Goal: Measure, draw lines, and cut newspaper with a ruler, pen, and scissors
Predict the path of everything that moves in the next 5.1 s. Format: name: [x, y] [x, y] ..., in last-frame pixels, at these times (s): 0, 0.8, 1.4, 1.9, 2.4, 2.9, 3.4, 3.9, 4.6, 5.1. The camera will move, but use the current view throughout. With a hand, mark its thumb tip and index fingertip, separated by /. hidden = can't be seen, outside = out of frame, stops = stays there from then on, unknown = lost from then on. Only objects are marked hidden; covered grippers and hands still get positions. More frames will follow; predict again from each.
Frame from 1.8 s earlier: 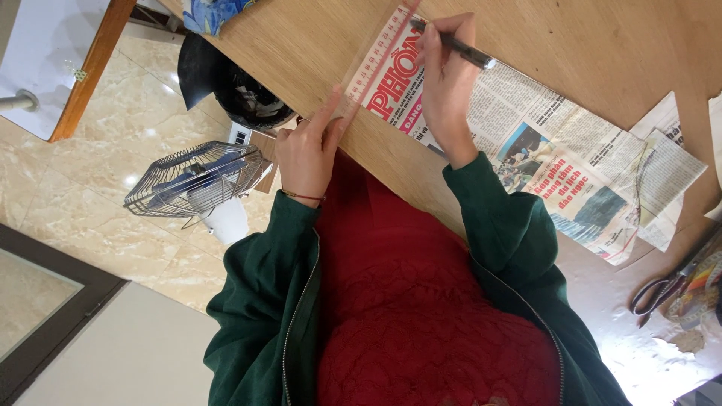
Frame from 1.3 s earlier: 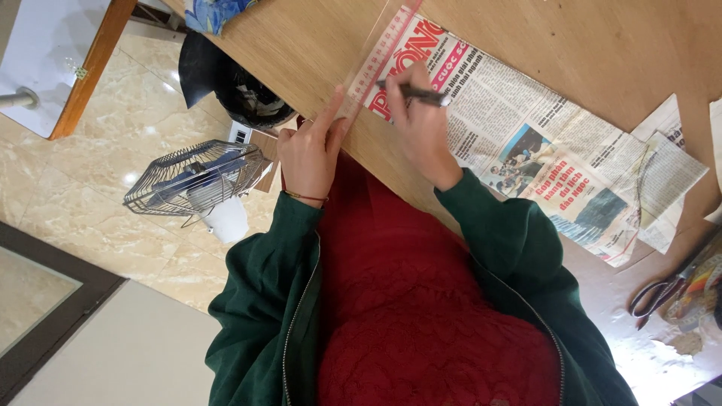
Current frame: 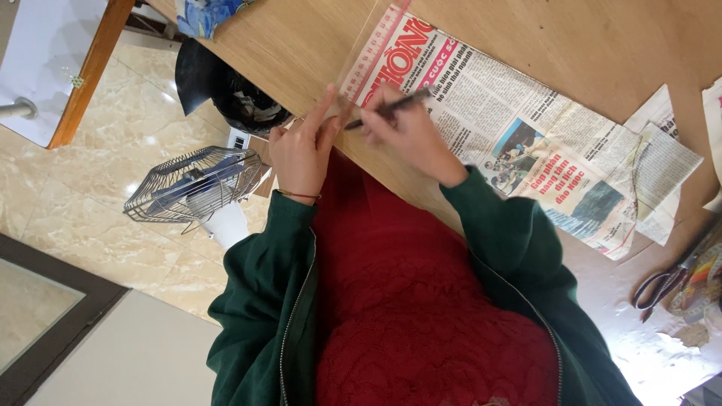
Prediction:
transparent pink ruler: [365, 62] [358, 105] [357, 105] [356, 104] [357, 103] [355, 103] [357, 104] [329, 230] [562, 128] [571, 127]
black pen: [393, 107] [471, 97] [471, 95] [469, 94] [471, 84] [450, 21] [436, 15] [541, 227] [695, 234] [662, 182]
newspaper sleeve pattern with red masthead: [522, 135] [522, 135] [522, 135] [522, 135] [522, 135] [522, 135] [522, 135] [522, 135] [522, 135] [510, 155]
left hand: [338, 122]/[332, 88] [311, 195]/[314, 169] [311, 183]/[311, 157] [309, 183]/[309, 156] [310, 181]/[310, 156] [308, 181]/[311, 156] [309, 180]/[311, 155] [270, 191]/[279, 189] [523, 164]/[514, 113] [485, 107]/[473, 73]
right hand: [364, 116]/[368, 117] [450, 85]/[449, 89] [450, 84]/[449, 85] [448, 83]/[448, 85] [447, 73]/[448, 76] [424, 19]/[422, 12] [423, 10]/[428, 30] [493, 247]/[521, 230] [652, 209]/[680, 235] [617, 173]/[646, 180]

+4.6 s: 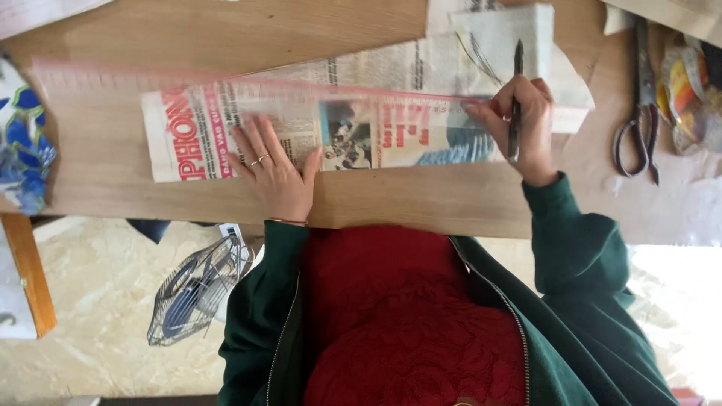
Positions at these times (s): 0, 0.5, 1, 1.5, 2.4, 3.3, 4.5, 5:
transparent pink ruler: [316, 97] [315, 93] [317, 84] [328, 78] [340, 80] [288, 92] [287, 88] [293, 95]
black pen: [516, 101] [457, 72] [512, 81] [527, 78] [525, 82] [133, 50] [394, 45] [482, 68]
newspaper sleeve pattern with red masthead: [350, 113] [342, 131] [327, 130] stops
left hand: [320, 145]/[260, 117] [231, 130]/[184, 118] [237, 106]/[179, 94] [240, 102]/[185, 90] [266, 89]/[188, 85] [275, 102]/[175, 91] [414, 139]/[384, 87] [401, 143]/[378, 93]
right hand: [464, 105]/[501, 113] [418, 92]/[443, 81] [462, 89]/[489, 83] [471, 85]/[503, 73] [473, 89]/[501, 79] [111, 62]/[129, 64] [375, 59]/[374, 52] [459, 75]/[464, 70]

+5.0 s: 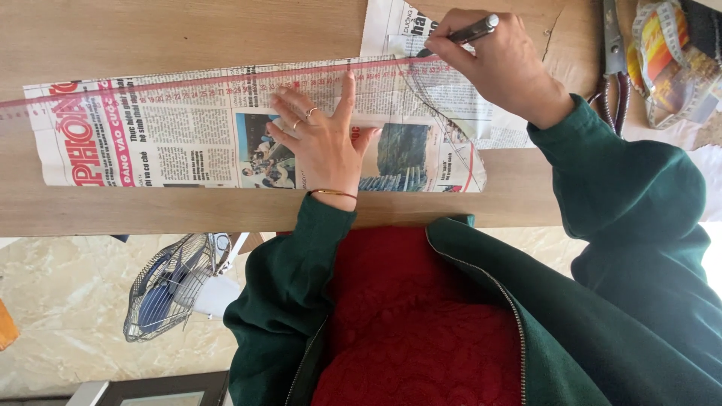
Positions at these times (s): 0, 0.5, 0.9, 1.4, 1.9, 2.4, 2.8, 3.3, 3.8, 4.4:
transparent pink ruler: [243, 83] [255, 95] [273, 107] [321, 72] stops
black pen: [460, 37] [335, 66] [330, 86] [460, 185] [495, 211] [511, 183] [550, 172] [543, 232] [479, 179] [442, 174]
newspaper sleeve pattern with red masthead: [265, 126] [265, 126] [265, 126] [265, 126] [265, 126] [265, 126] [335, 148] [337, 157] [342, 155] [340, 148]
left hand: [376, 126]/[344, 72] [377, 130]/[336, 95] [377, 186]/[353, 139] [380, 184]/[353, 130] [385, 182]/[363, 129] [424, 223]/[441, 184] [430, 198]/[420, 188] [419, 195]/[438, 177] [420, 193]/[429, 164] [411, 170]/[420, 123]
right hand: [434, 47]/[439, 40] [319, 75]/[309, 68] [339, 108]/[320, 98] [435, 190]/[448, 187] [473, 205]/[480, 207] [493, 187]/[493, 184] [541, 169]/[537, 167] [535, 228]/[532, 225] [471, 164]/[479, 155] [438, 154]/[446, 155]

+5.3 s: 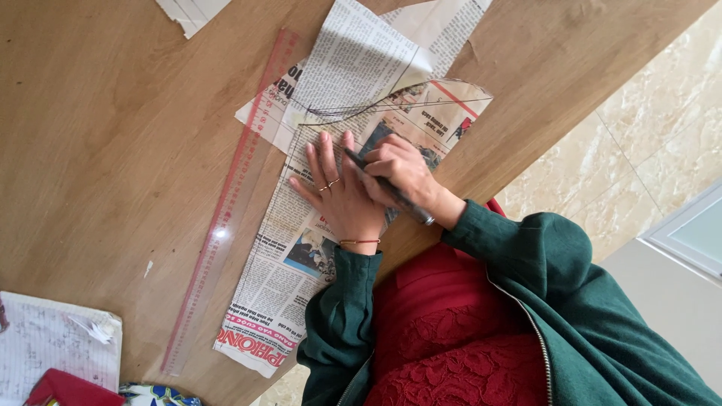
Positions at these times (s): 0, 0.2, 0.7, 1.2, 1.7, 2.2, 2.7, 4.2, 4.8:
black pen: [388, 186] [384, 189] [384, 185] [387, 178] [386, 179] [398, 159] [414, 147] [413, 146] [407, 148]
left hand: [364, 169]/[347, 133] [360, 167]/[347, 130] [361, 172]/[349, 131] [365, 168]/[348, 133] [367, 166]/[348, 132] [379, 161]/[349, 133] [391, 161]/[349, 133] stops
right hand: [362, 179]/[363, 173] [361, 179]/[358, 177] [360, 178]/[359, 172] [361, 173]/[360, 164] [363, 170]/[362, 164] [374, 148]/[375, 144] [390, 132]/[394, 129] [395, 131]/[398, 128] [387, 137]/[387, 135]

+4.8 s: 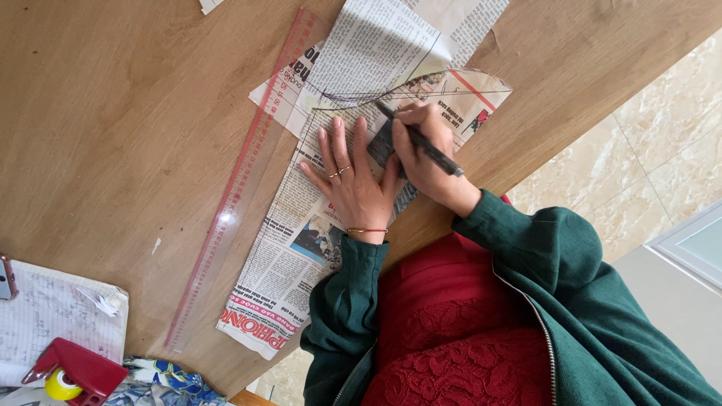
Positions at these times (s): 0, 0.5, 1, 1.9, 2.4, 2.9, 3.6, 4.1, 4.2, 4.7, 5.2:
black pen: [419, 138] [422, 135] [440, 173] outside hidden hidden hidden hidden hidden hidden hidden
white measuring tape: hidden hidden hidden hidden [456, 79] [529, 56] [504, 42] [537, 20] [538, 21] [532, 42] [514, 34]
left hand: [397, 151]/[360, 120] [398, 149]/[359, 119] [400, 148]/[363, 117] [418, 151]/[382, 124] [435, 147]/[465, 135] [481, 145]/[498, 132] [428, 130]/[426, 116] [423, 132]/[424, 128] [421, 131]/[421, 128] [386, 135]/[380, 130] [390, 142]/[369, 121]
right hand: [399, 125]/[399, 123] [403, 117]/[408, 120] [412, 148]/[413, 143] unknown

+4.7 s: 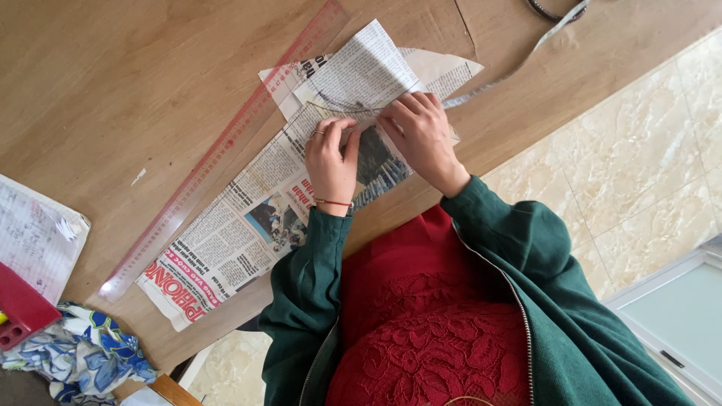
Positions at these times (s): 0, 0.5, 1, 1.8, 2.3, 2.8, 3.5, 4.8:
white measuring tape: [479, 90] [468, 80] [469, 78] [478, 73] [479, 72] [475, 73] [468, 77] [479, 75]
left hand: [357, 129]/[354, 122] [359, 137]/[347, 111] [352, 135]/[341, 110] [349, 133]/[339, 104] [352, 131]/[339, 104] [353, 131]/[339, 103] [351, 131]/[345, 105] [353, 98]/[356, 105]
right hand: [377, 120]/[386, 121] [349, 118]/[356, 117] [345, 114]/[349, 115] [389, 114]/[395, 114] [393, 107]/[395, 106] [363, 113]/[368, 109] [360, 107]/[365, 108] [409, 106]/[412, 105]

